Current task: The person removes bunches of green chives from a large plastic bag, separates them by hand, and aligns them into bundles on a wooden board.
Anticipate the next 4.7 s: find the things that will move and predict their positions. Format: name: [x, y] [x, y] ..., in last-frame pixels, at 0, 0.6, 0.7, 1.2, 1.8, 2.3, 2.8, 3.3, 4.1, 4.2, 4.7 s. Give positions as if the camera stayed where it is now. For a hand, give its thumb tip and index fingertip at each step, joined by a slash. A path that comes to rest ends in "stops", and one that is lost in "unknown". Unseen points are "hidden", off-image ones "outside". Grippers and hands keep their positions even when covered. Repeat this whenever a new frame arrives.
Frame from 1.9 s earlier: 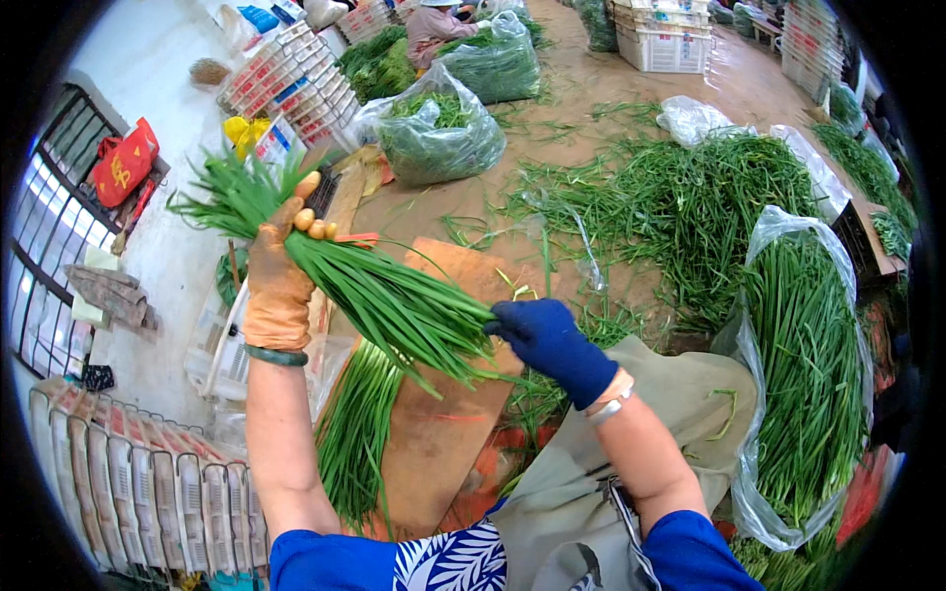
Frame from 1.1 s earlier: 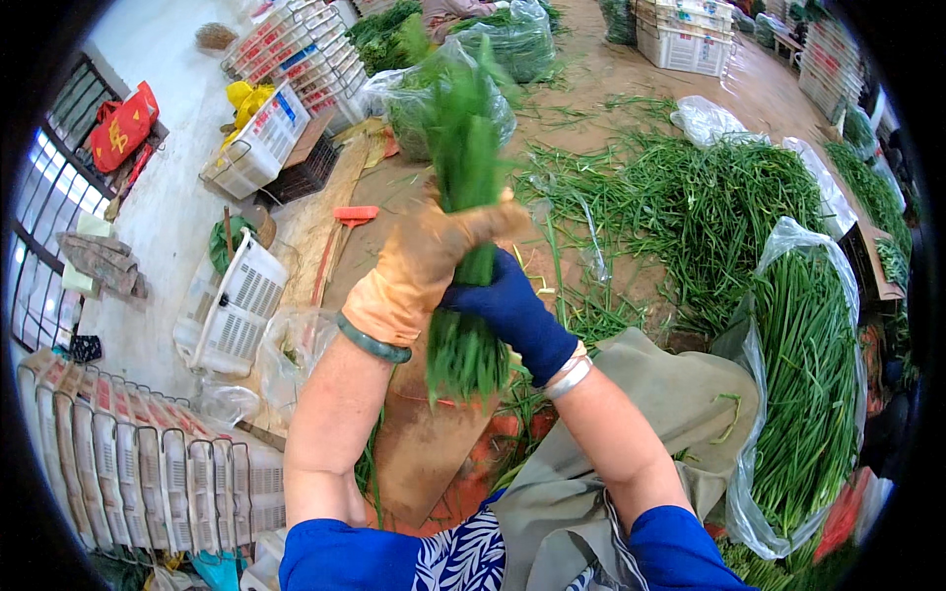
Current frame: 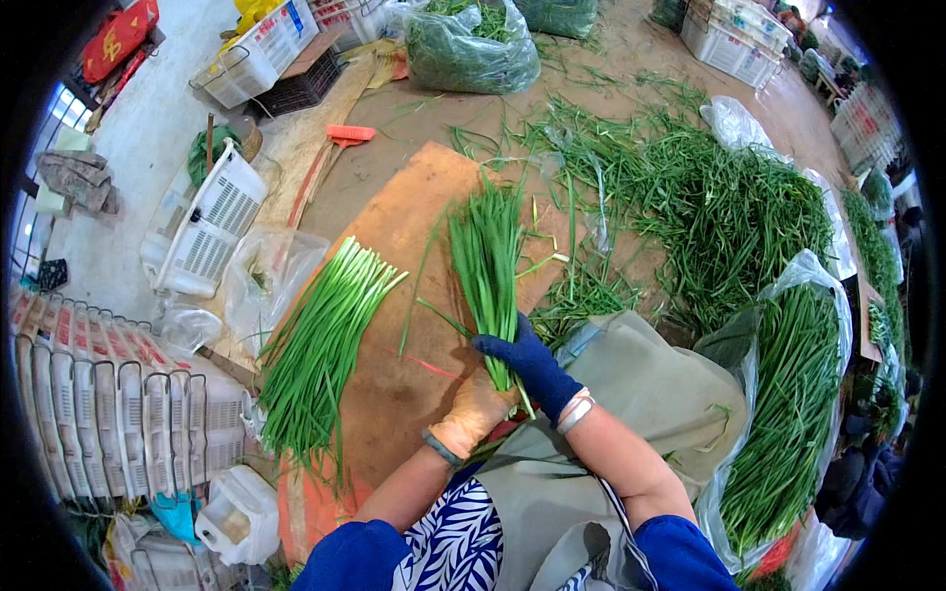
bunch of green chives: [489, 284] [516, 286] [512, 283] [516, 281] [466, 297] [575, 284] [485, 274] [488, 262] [485, 257] [471, 251] [480, 249]
left hand: [521, 386]/[505, 358] [507, 400]/[498, 356] [509, 394]/[504, 359] [515, 424]/[516, 415] [522, 405]/[514, 376] [580, 366]/[577, 333] [501, 347]/[538, 324] [498, 331]/[538, 311] [483, 315]/[523, 295] [487, 304]/[531, 282] [482, 303]/[528, 278]
right hand: [486, 338]/[490, 312] [511, 332]/[506, 321] [508, 335]/[502, 321] [507, 335]/[503, 309] [474, 371]/[469, 339] [553, 307]/[555, 292] [554, 309]/[564, 290] [567, 324]/[569, 304] [547, 501]/[536, 493] [612, 488]/[595, 481] [516, 409]/[520, 409]

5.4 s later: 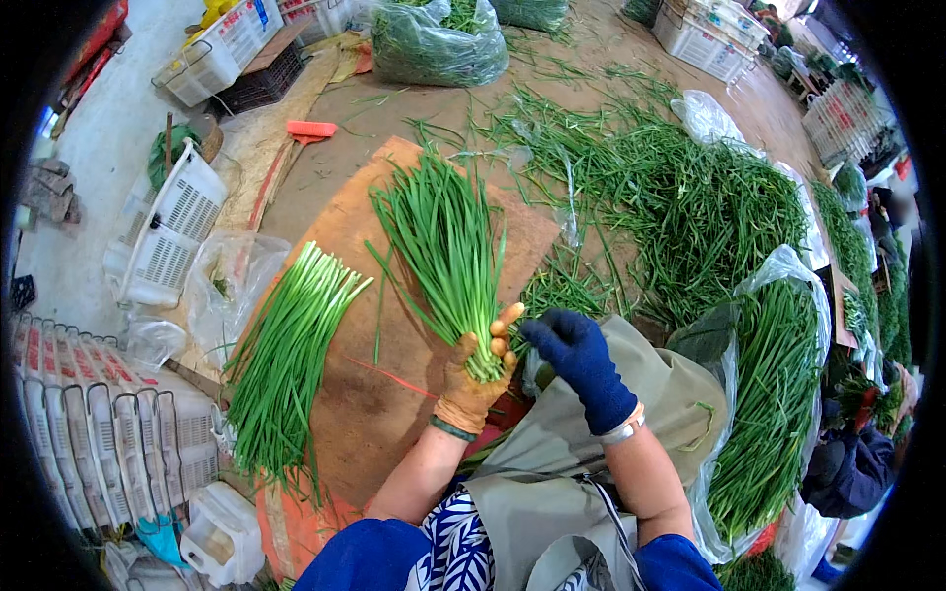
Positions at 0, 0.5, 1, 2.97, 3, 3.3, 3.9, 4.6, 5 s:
bunch of green chives: [449, 263] [522, 271] [471, 185] [544, 281] [544, 279] [546, 276] [566, 272] [598, 271] [476, 309]
left hand: [469, 338]/[509, 310] [491, 365]/[457, 304] [510, 318]/[463, 229] [478, 397]/[469, 386] [483, 393]/[472, 382] [489, 423]/[478, 417] [527, 482]/[531, 442] [520, 279]/[493, 199] [548, 398]/[620, 388]
right hand: [522, 338]/[533, 333] [515, 306]/[495, 291] [459, 284]/[451, 257] [533, 327]/[500, 300] [531, 329]/[498, 301] [530, 320]/[502, 295] [544, 313]/[519, 287] [577, 322]/[557, 289] [535, 409]/[515, 387]

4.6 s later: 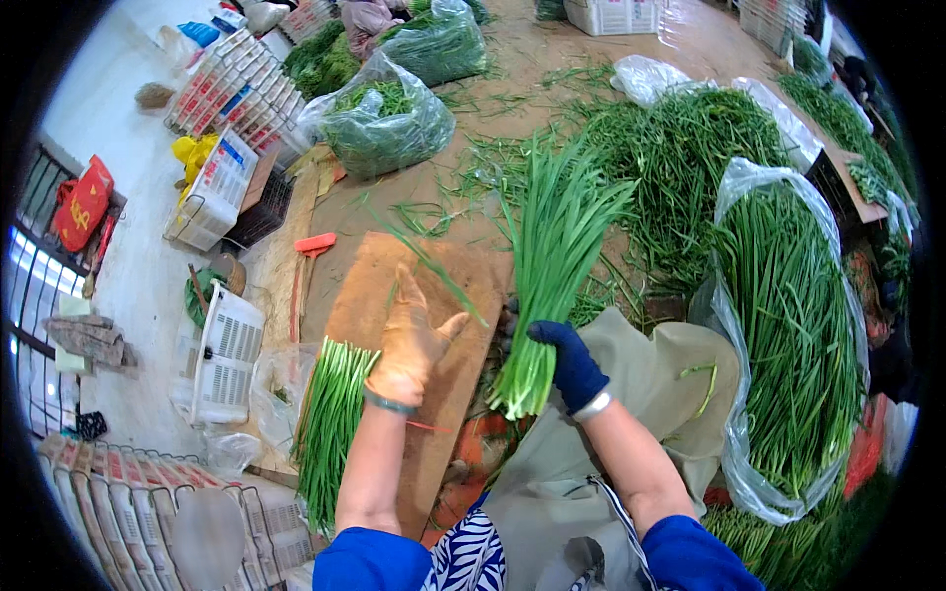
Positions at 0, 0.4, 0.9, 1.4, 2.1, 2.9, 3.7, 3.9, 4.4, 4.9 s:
bunch of green chives: [547, 281] [439, 350] [280, 419] [327, 401] [331, 391] [325, 384] [327, 387] [327, 393] [402, 377] [402, 377]
left hand: [469, 313]/[424, 261] [516, 402]/[568, 376] [328, 419]/[295, 371] [396, 422]/[334, 380] [386, 413]/[333, 381] [391, 417]/[342, 386] [393, 412]/[343, 382] [390, 414]/[340, 383] [378, 405]/[341, 379] [402, 381]/[375, 351]
right hand: [542, 331]/[525, 309] [541, 418]/[519, 403] [484, 331]/[477, 329] [519, 359]/[516, 356] [438, 357]/[438, 355] [394, 338]/[400, 334] [406, 372]/[411, 355] [400, 370]/[406, 375] [560, 219]/[550, 213] [822, 405]/[839, 395]

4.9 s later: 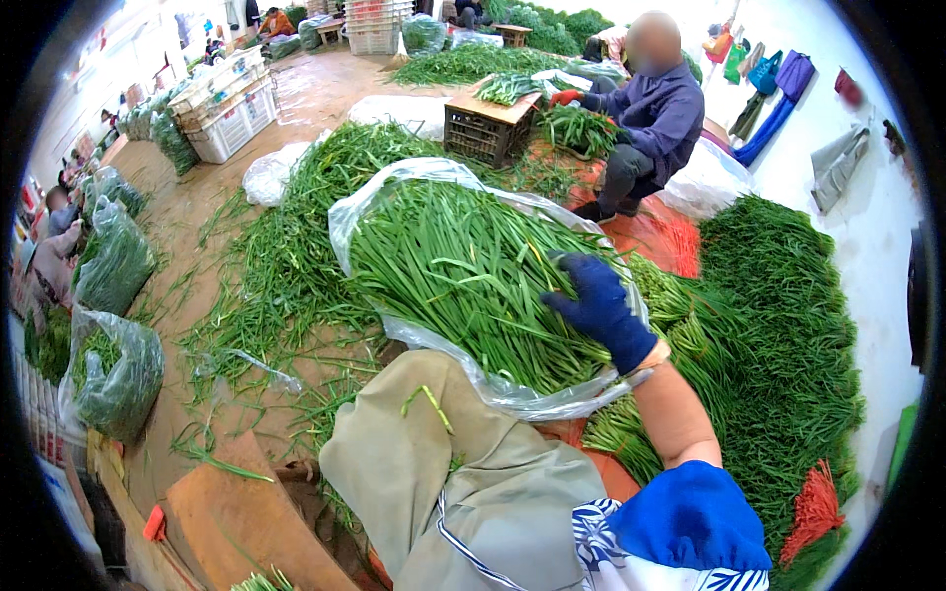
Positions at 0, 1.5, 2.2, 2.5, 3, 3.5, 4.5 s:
bunch of green chives: hidden [456, 335] [465, 328] [459, 335] [455, 351] [464, 357] [442, 360]
left hand: [276, 589]/[246, 585] [505, 438]/[502, 436] [529, 377]/[536, 381] [519, 368]/[535, 362] [473, 386]/[501, 377] [485, 381]/[511, 382] [486, 404]/[504, 399]
right hand: [541, 296]/[547, 273] [520, 395]/[533, 329] [546, 348]/[542, 286] [541, 372]/[546, 315] [525, 389]/[535, 353] [533, 404]/[524, 376] [517, 441]/[501, 409]

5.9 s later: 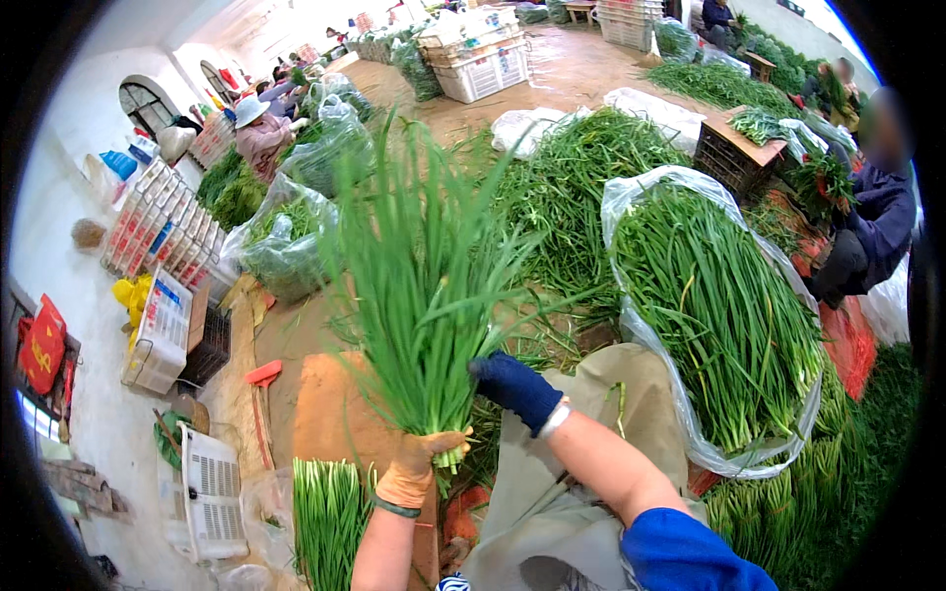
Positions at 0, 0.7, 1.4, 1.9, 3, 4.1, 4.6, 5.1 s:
bunch of green chives: [421, 318] [361, 277] [302, 314] [249, 353] [226, 424] [244, 443] [237, 476] [227, 496]
left hand: [458, 434]/[458, 421] [402, 402]/[356, 328] [337, 325]/[313, 308] [195, 312]/[205, 310] [139, 400]/[140, 382] [180, 439]/[179, 420] [147, 466]/[147, 466] [181, 502]/[185, 506]
right hand: [467, 369]/[453, 353] [368, 351]/[359, 315] [331, 380]/[328, 342] [432, 384]/[428, 375] [340, 439]/[318, 409] [387, 424]/[393, 423] [399, 446]/[388, 413] [385, 437]/[372, 410]

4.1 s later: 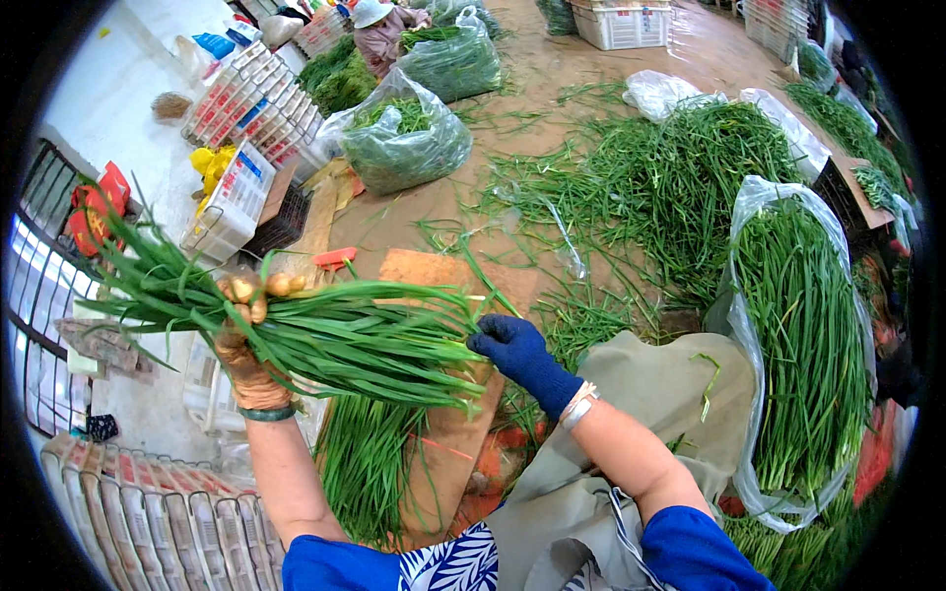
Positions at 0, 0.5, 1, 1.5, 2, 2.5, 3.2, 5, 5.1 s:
bunch of green chives: [310, 328] [293, 365] [277, 389] [307, 372] [310, 395] [325, 428] [330, 423] [334, 408] [336, 412]
left hand: [237, 313]/[240, 290] [186, 338]/[185, 339] [217, 388]/[220, 392] [197, 355]/[200, 385] [213, 380]/[208, 390] [240, 391]/[234, 403] [254, 396]/[246, 406] [242, 377]/[237, 374] [246, 378]/[240, 370]
right hand: [470, 343]/[475, 343] [478, 370]/[474, 331] [469, 356]/[461, 324] [566, 283]/[550, 283] [474, 490]/[434, 491] [464, 407]/[451, 372] [467, 436]/[450, 402] [485, 437]/[484, 425] [490, 435]/[491, 426]

